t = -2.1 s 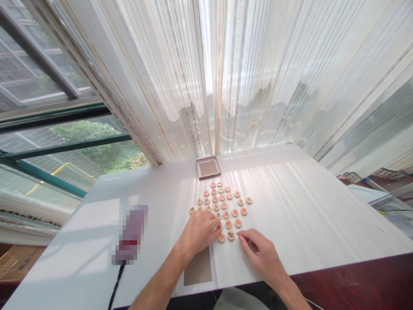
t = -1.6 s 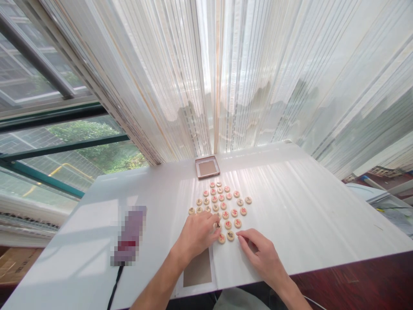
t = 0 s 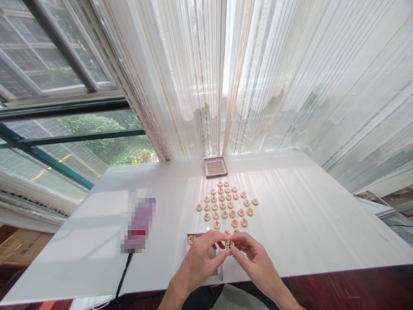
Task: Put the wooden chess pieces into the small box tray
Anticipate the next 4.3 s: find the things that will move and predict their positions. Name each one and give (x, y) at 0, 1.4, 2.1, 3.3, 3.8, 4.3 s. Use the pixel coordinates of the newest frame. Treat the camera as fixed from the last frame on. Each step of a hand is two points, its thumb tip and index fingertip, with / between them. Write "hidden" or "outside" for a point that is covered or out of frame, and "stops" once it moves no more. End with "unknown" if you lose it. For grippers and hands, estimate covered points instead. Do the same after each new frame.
round wooden chess piece with black character: (229, 245) (229, 242) (218, 256) (223, 253) (212, 245) (197, 240)
left hand: (227, 252)/(230, 242) (192, 243)/(193, 235) (217, 256)/(218, 252) (188, 246)/(190, 234) (187, 248)/(195, 240) (187, 248)/(194, 239)
right hand: (231, 246)/(228, 241) (231, 247)/(227, 238) (224, 263)/(217, 255) (222, 253)/(225, 251) (211, 244)/(212, 243) (200, 239)/(197, 239)

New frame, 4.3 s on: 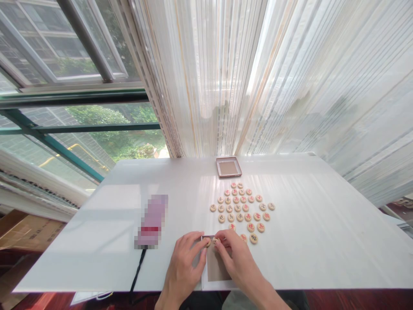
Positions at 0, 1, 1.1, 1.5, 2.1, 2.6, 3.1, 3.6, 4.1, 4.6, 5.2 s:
left hand: (202, 250)/(210, 241) (201, 250)/(210, 241) (201, 250)/(210, 241) (201, 250)/(209, 241) (201, 249)/(202, 235) (213, 247)/(217, 238) stops
right hand: (217, 241)/(214, 241) (216, 240)/(215, 247) (217, 241)/(214, 246) (218, 244)/(212, 246) (239, 252)/(231, 249) (273, 250)/(268, 244) (272, 248)/(267, 243) (275, 250)/(267, 246) stops

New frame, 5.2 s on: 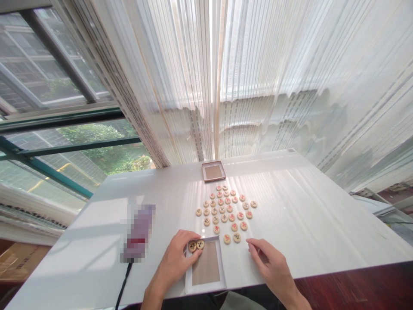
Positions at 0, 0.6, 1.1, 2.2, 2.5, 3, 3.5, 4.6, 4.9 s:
round wooden chess piece with black character: (237, 238) (237, 238) (236, 238) (233, 253) (233, 252) (235, 251) (242, 240) (230, 253) (224, 255)
left hand: (198, 249)/(201, 240) (197, 248)/(201, 240) (197, 246)/(200, 236) (233, 251)/(232, 250) (233, 253)/(234, 247) (230, 256)/(233, 247) (190, 287)/(187, 239) (222, 260)/(224, 248) (221, 258)/(224, 252)
right hand: (252, 248)/(246, 244) (251, 247)/(246, 244) (244, 248)/(237, 238) (238, 261)/(231, 245) (238, 259)/(232, 246) (238, 253)/(234, 247) (243, 245)/(239, 236) (233, 251)/(228, 245) (228, 256)/(222, 250)

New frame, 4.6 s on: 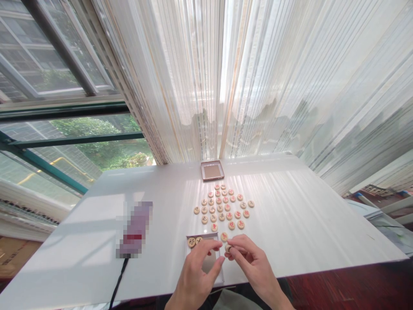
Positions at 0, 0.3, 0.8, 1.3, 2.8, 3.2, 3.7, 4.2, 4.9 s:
round wooden chess piece with black character: (228, 250) (222, 252) (212, 251) (208, 245) (206, 239) stops
left hand: (220, 257)/(222, 245) (220, 255)/(222, 250) (211, 253)/(213, 250) (197, 247)/(199, 235) (204, 247)/(208, 234) (204, 245)/(209, 235) (187, 248)/(193, 236) (194, 247)/(199, 237) (197, 212)/(200, 212)
right hand: (231, 249)/(226, 243) (226, 253)/(221, 247) (220, 260)/(211, 250) (213, 250)/(209, 251) (233, 254)/(227, 252) (233, 253)/(226, 252) (216, 260)/(208, 256) (210, 254)/(203, 249) (248, 245)/(241, 240)

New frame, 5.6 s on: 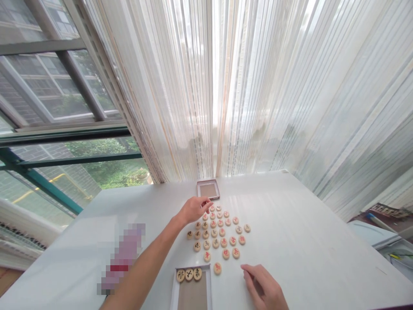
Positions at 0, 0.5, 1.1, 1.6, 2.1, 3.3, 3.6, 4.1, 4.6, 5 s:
round wooden chess piece with black character: (247, 228) (247, 228) (247, 228) (248, 228) (215, 274) (215, 286) (215, 284) (217, 279) stops
left hand: (212, 203)/(211, 209) (200, 214)/(198, 219) (195, 232)/(197, 233) (194, 251)/(196, 253) (203, 272)/(206, 261) (196, 283)/(199, 266) (195, 279)/(200, 268) (187, 284)/(192, 265) (187, 282)/(194, 267) (195, 285)/(201, 265)
right hand: (247, 275)/(241, 270) (247, 275)/(242, 270) (253, 249)/(250, 242) (249, 231)/(247, 228) (219, 281)/(215, 267) (215, 286)/(214, 287) (216, 287)/(214, 281) (218, 283)/(214, 273) (219, 284)/(215, 273) (220, 283)/(217, 276)

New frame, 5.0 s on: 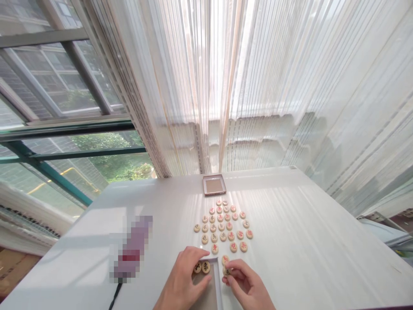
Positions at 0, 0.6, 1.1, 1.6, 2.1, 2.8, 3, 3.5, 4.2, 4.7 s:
round wooden chess piece with black character: (226, 272) (227, 273) (227, 270) (221, 272) (203, 256) (224, 272) (224, 275) (224, 275) (222, 287) (218, 288)
left hand: (204, 274)/(209, 255) (187, 274)/(196, 256) (194, 271)/(200, 255) (224, 270)/(223, 271) (206, 259)/(203, 250) (226, 277)/(228, 267) (225, 279)/(226, 269) (226, 280)/(227, 269) (225, 293)/(227, 277) (219, 292)/(221, 277)
right hand: (229, 273)/(225, 267) (230, 274)/(224, 270) (228, 275)/(224, 267) (225, 280)/(219, 268) (228, 279)/(223, 273) (229, 270)/(223, 267) (229, 272)/(223, 272) (228, 278)/(224, 273) (226, 290)/(223, 282) (222, 293)/(218, 285)

